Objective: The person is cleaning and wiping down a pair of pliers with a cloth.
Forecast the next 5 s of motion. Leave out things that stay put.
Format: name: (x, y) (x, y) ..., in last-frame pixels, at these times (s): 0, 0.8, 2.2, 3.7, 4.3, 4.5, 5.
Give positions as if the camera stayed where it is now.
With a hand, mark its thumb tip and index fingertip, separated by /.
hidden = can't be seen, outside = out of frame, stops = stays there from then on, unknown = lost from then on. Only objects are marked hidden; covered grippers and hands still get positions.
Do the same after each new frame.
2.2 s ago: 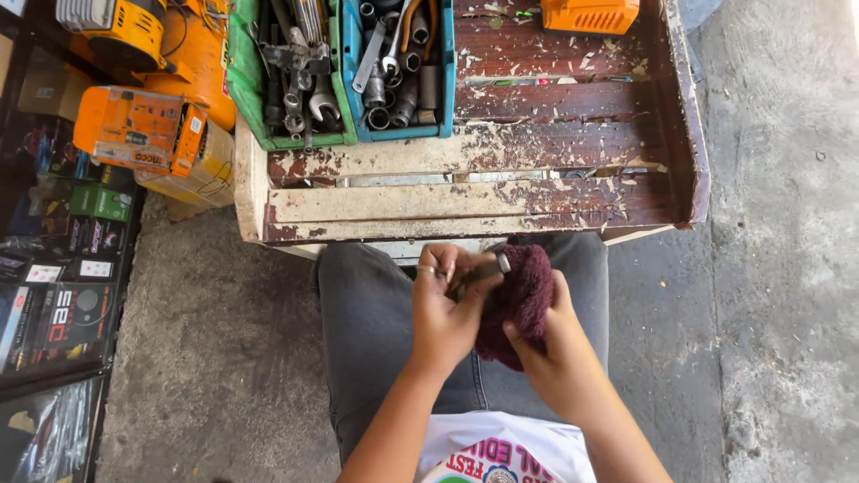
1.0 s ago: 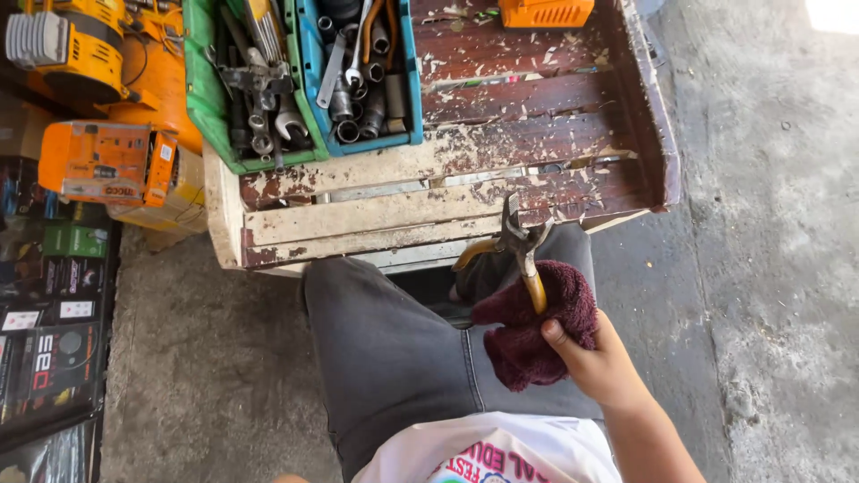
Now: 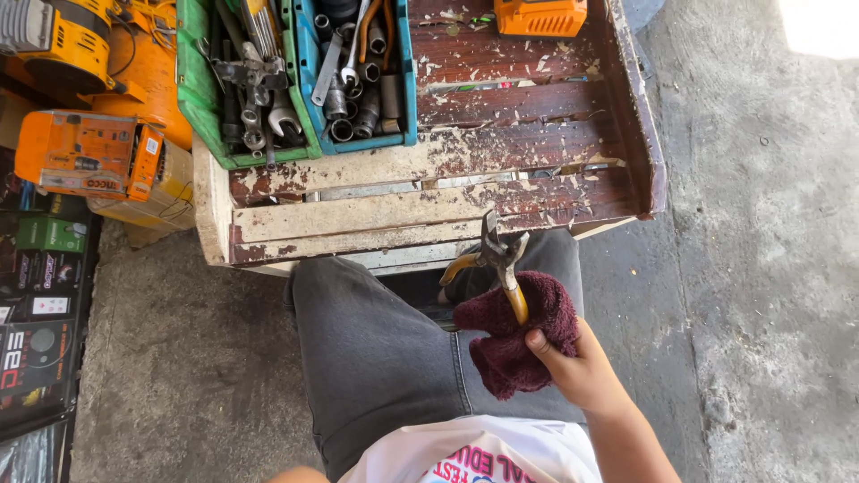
yellow-handled pliers: (502, 264) (484, 309) (451, 292) (457, 282) (465, 279) (459, 279) (442, 260)
maroon cloth: (521, 334) (506, 326) (514, 286) (490, 289) (491, 292) (488, 287) (470, 262)
left hand: (87, 481)/(107, 442) (489, 342)/(481, 273) (482, 308)/(461, 299) (477, 303)/(453, 284) (471, 301)/(450, 264) (472, 300)/(449, 268) (454, 277)/(431, 252)
right hand: (532, 336)/(524, 317) (496, 333)/(495, 336) (501, 310)/(511, 318) (477, 298)/(485, 308) (481, 298)/(482, 301) (477, 290)/(478, 298) (457, 271)/(464, 272)

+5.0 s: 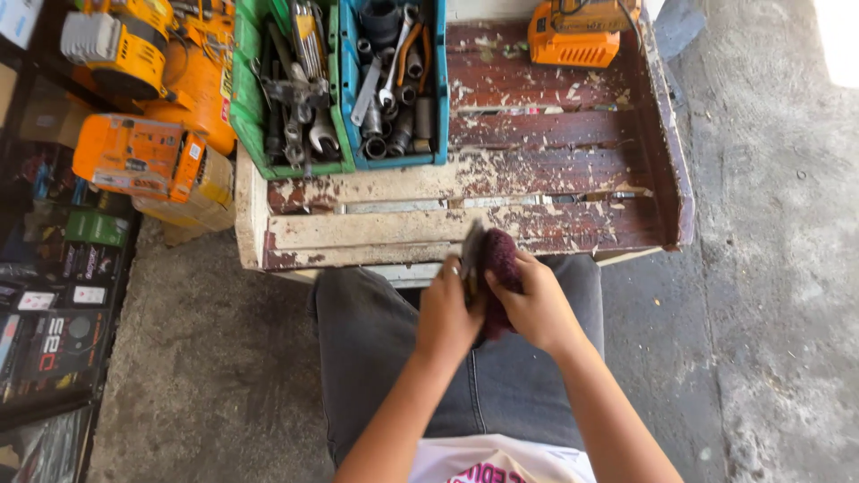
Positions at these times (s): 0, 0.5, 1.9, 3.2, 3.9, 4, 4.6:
yellow-handled pliers: (471, 271) (464, 279) (485, 310) (472, 196) (509, 89) (520, 92) (589, 120)
maroon cloth: (499, 275) (508, 314) (544, 294) (584, 181) (583, 189) (581, 187) (589, 187)
left hand: (482, 289)/(461, 263) (483, 292)/(472, 283) (504, 346)/(487, 319) (493, 223)/(463, 184) (517, 126)/(505, 79) (524, 130)/(516, 86) (583, 145)/(593, 109)
right hand: (487, 283)/(493, 284) (507, 313)/(508, 319) (556, 314)/(547, 315) (548, 203)/(571, 181) (543, 210)/(568, 188) stops

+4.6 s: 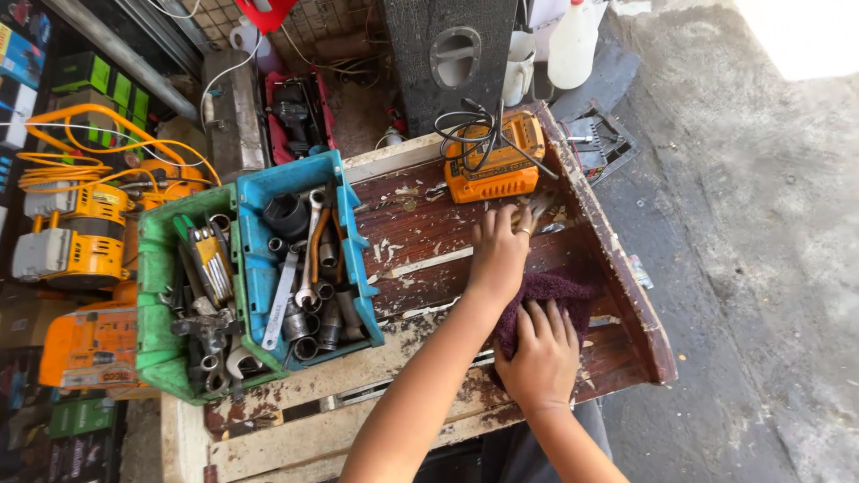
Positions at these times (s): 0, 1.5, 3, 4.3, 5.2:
yellow-handled pliers: (528, 220) (551, 226) stops
maroon cloth: (544, 302) (529, 306) (526, 307) (533, 298) outside
orange-handled pliers: (323, 237) (323, 237) (315, 238) (334, 397) outside
left hand: (529, 247)/(527, 211) (371, 442)/(374, 426) (319, 238)/(325, 260) (366, 453)/(385, 452) outside
right hand: (500, 338)/(520, 310) (497, 339)/(517, 311) (493, 335)/(515, 310) (505, 325)/(520, 305) outside/(456, 481)

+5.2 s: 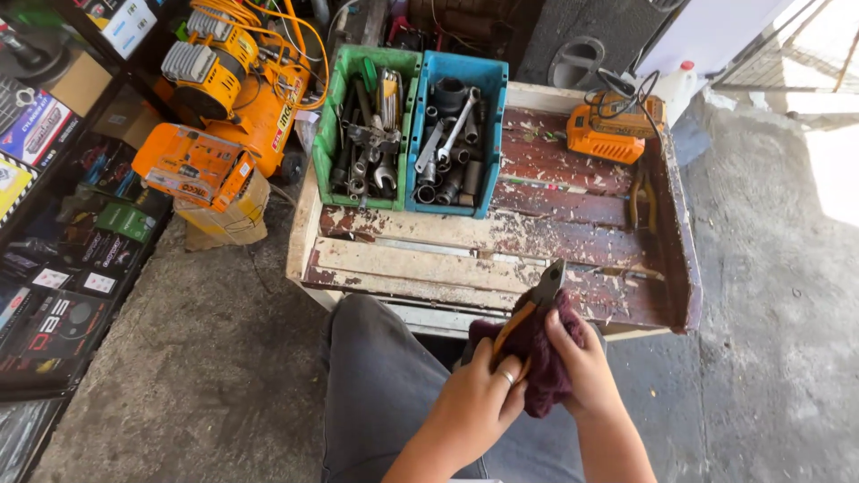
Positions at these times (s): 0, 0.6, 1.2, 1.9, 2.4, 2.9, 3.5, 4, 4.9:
maroon cloth: (540, 356) (542, 362) (543, 357) (526, 354) (527, 347) (508, 350) (513, 349) (511, 342) (502, 337)
orange-handled pliers: (529, 309) (538, 314) (533, 313) (525, 317) (516, 310) (486, 299) (494, 282) (471, 270) (451, 272)
left hand: (524, 386)/(514, 373) (530, 391)/(529, 375) (519, 392)/(516, 368) (522, 393)/(519, 366) (506, 381)/(503, 358) (466, 364)/(462, 351) (475, 347)/(462, 342) (442, 335)/(448, 335) (428, 343)/(417, 328)
right hand: (549, 315)/(537, 316) (540, 360)/(537, 345) (529, 333)/(533, 343) (541, 308)/(515, 325) (534, 307)/(515, 327) (525, 308)/(498, 330) (534, 304)/(496, 323) (524, 312)/(490, 310) (520, 293)/(490, 314)

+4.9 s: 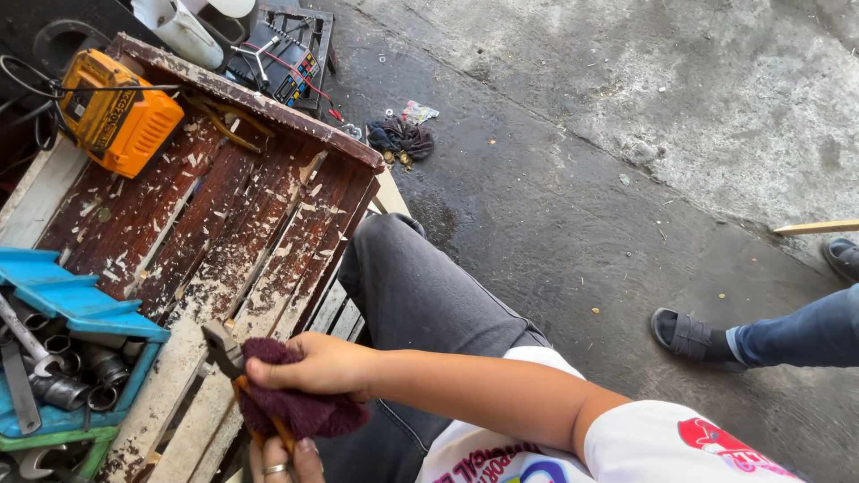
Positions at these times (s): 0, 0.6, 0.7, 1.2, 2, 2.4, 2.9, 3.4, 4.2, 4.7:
maroon cloth: (298, 398) (313, 393) (311, 387) (314, 389) (332, 355) (343, 351) (342, 358) (337, 367) (332, 350) (333, 348)
orange-handled pliers: (243, 384) (258, 381) (258, 373) (262, 375) (295, 338) (301, 339) (297, 342) (293, 360) (301, 329) (295, 330)
left hand: (303, 442)/(288, 440) (316, 436)/(312, 426) (316, 435)/(314, 425) (319, 428)/(303, 411) (350, 402)/(336, 380) (348, 405)/(345, 385) (341, 409)/(343, 389) (331, 436)/(350, 435) (359, 388)/(342, 386) (346, 390)/(331, 384)
right hand: (248, 373)/(273, 397) (265, 378)/(280, 387) (265, 367)/(279, 384) (268, 380)/(285, 381) (310, 346)/(306, 352) (323, 306)/(320, 337) (315, 313)/(314, 345) (328, 332)/(318, 366) (303, 324)/(328, 345) (332, 317)/(320, 345)

